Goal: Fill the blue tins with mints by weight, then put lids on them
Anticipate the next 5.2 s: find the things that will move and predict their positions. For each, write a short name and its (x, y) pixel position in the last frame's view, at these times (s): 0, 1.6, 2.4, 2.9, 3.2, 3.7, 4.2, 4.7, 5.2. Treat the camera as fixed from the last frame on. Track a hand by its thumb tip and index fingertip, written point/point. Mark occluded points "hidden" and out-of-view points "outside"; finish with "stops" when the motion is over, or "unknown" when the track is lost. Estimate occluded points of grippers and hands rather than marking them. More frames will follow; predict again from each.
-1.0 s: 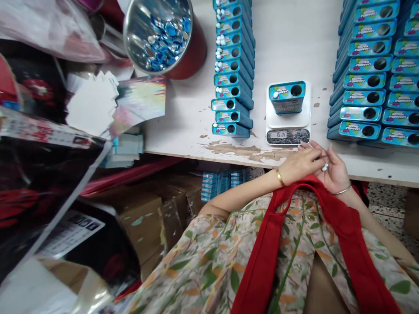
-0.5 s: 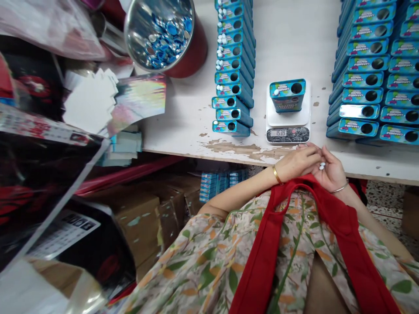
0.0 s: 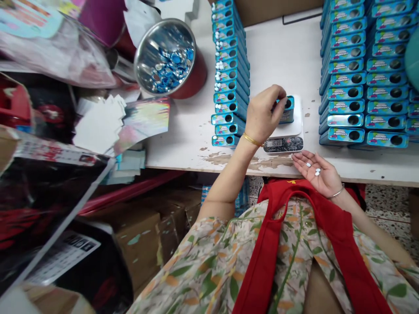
blue mint tin: (284, 108) (284, 108) (287, 111) (345, 156) (344, 149) (341, 148) stops
blue mint tin: (226, 140) (226, 140) (226, 140) (226, 140) (226, 140) (232, 141) (274, 110) (279, 104) (279, 104)
handful of white mints: (316, 170) (319, 169) (317, 170) (313, 170) (310, 171) (305, 171) (318, 167) (312, 151) (307, 138)
left hand: (287, 97)/(284, 103) (298, 162)/(300, 160) (287, 120)/(290, 102) (342, 161)/(349, 148) (343, 159)/(349, 144) (233, 147)/(230, 143) (274, 116)/(272, 111) (264, 116)/(262, 109) (256, 128)/(257, 125)
right hand: (313, 153)/(304, 152) (311, 159)/(310, 153) (309, 157)/(306, 158) (300, 167)/(302, 174) (305, 167)/(305, 176) (301, 163)/(299, 168) (307, 147)/(308, 162) (297, 156)/(301, 169) (299, 134)/(301, 135)

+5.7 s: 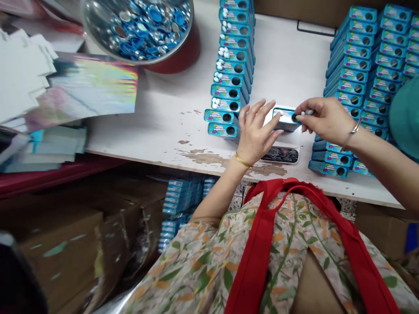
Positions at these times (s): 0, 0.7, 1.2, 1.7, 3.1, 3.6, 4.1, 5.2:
handful of white mints: hidden hidden hidden (356, 96) hidden (311, 112) (305, 154) (321, 152)
left hand: (283, 132)/(283, 115) (281, 131)/(287, 112) (254, 143)/(257, 140) (257, 159)/(259, 157) (255, 160)/(258, 158) (255, 160)/(257, 159) (292, 127)/(285, 112) (263, 118)/(257, 98)
right hand: (293, 120)/(294, 116) outside unknown

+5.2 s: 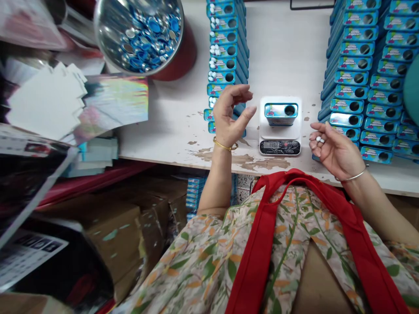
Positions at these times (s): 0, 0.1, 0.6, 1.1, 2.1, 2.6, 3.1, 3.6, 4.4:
blue mint tin: (281, 113) (281, 113) (281, 113) (290, 111) (277, 107) (291, 36) (323, 2) stops
blue mint tin: (212, 127) (212, 127) (212, 127) (212, 127) (212, 127) (212, 127) (212, 127) (230, 126) (289, 112)
handful of white mints: (320, 140) (320, 140) (317, 140) (303, 137) (297, 136) (308, 143) (343, 138) (321, 152) (317, 167)
left hand: (254, 109)/(248, 89) (256, 109)/(251, 92) (268, 111)/(266, 94) (288, 128)/(292, 114) (279, 129)/(288, 122) (294, 45)/(289, 28) (321, 11)/outside (235, 134)/(231, 123) (288, 117)/(291, 105)
right hand: (322, 120)/(313, 126) (321, 121)/(313, 126) (317, 122)/(310, 126) (307, 118)/(303, 127) (288, 121)/(292, 126) (304, 133)/(295, 133) (344, 129)/(330, 126) (319, 147)/(310, 146) (308, 170)/(301, 165)

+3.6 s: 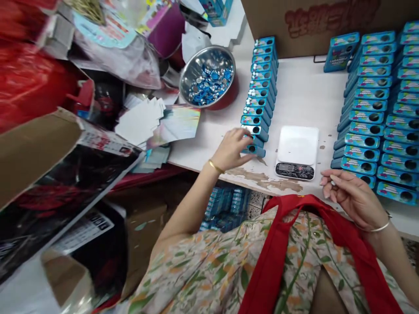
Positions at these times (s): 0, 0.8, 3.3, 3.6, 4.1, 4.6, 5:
blue mint tin: (253, 150) (305, 144) (296, 139) stops
handful of white mints: (333, 182) (329, 196) hidden hidden hidden hidden hidden
handful of white mints: hidden hidden (361, 118) (309, 136) (320, 128) (324, 133) (312, 132)
left hand: (256, 156)/(254, 147) (304, 145)/(308, 136) (269, 172)/(269, 171) stops
right hand: (330, 178)/(322, 175) (318, 198)/(313, 191) (356, 121)/(356, 116) (302, 142)/(303, 138) (308, 119)/(313, 124) (310, 137)/(314, 134) (307, 136)/(305, 134)

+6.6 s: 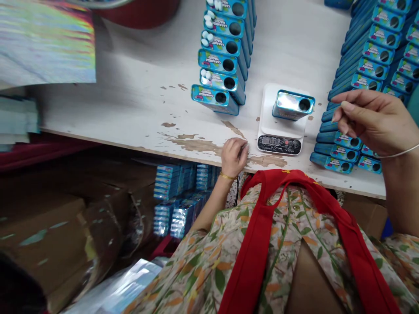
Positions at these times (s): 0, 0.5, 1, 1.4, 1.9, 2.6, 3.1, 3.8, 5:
blue mint tin: (294, 105) (294, 105) (294, 105) (294, 105) (294, 105) outside outside stops
blue mint tin: (213, 98) (213, 98) (213, 98) (213, 98) (213, 98) (213, 98) (229, 100) (298, 105) (295, 102)
handful of white mints: (343, 106) (324, 108) (344, 117) (344, 123) hidden hidden hidden hidden hidden
left hand: (247, 147)/(248, 145) (248, 146)/(248, 145) (248, 146)/(248, 145) (248, 145)/(248, 145) (277, 133)/(279, 102) (345, 3)/outside (232, 112)/(225, 109) (296, 106)/(299, 92) (243, 144)/(242, 138)
right hand: (337, 104)/(334, 102) (313, 113)/(312, 102) (336, 106)/(337, 110) (336, 119)/(338, 118) (352, 138)/(337, 140) (365, 161)/(348, 167) (334, 167)/(322, 168) (336, 170)/(327, 166) unknown

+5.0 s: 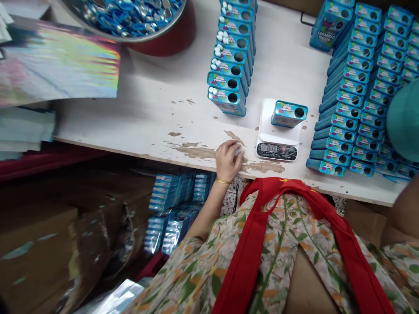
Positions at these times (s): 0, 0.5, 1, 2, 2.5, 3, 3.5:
blue mint tin: (289, 113) (289, 113) (289, 113) (289, 113) (289, 113) (308, 85) (336, 38)
handful of white mints: hidden hidden hidden (328, 96) (331, 139) (340, 160) (340, 161)
left hand: (242, 152)/(241, 147) (242, 152)/(241, 147) (242, 152)/(240, 147) (242, 152)/(240, 147) (243, 152)/(241, 144) (298, 90)/(308, 76) (310, 65)/(312, 44)

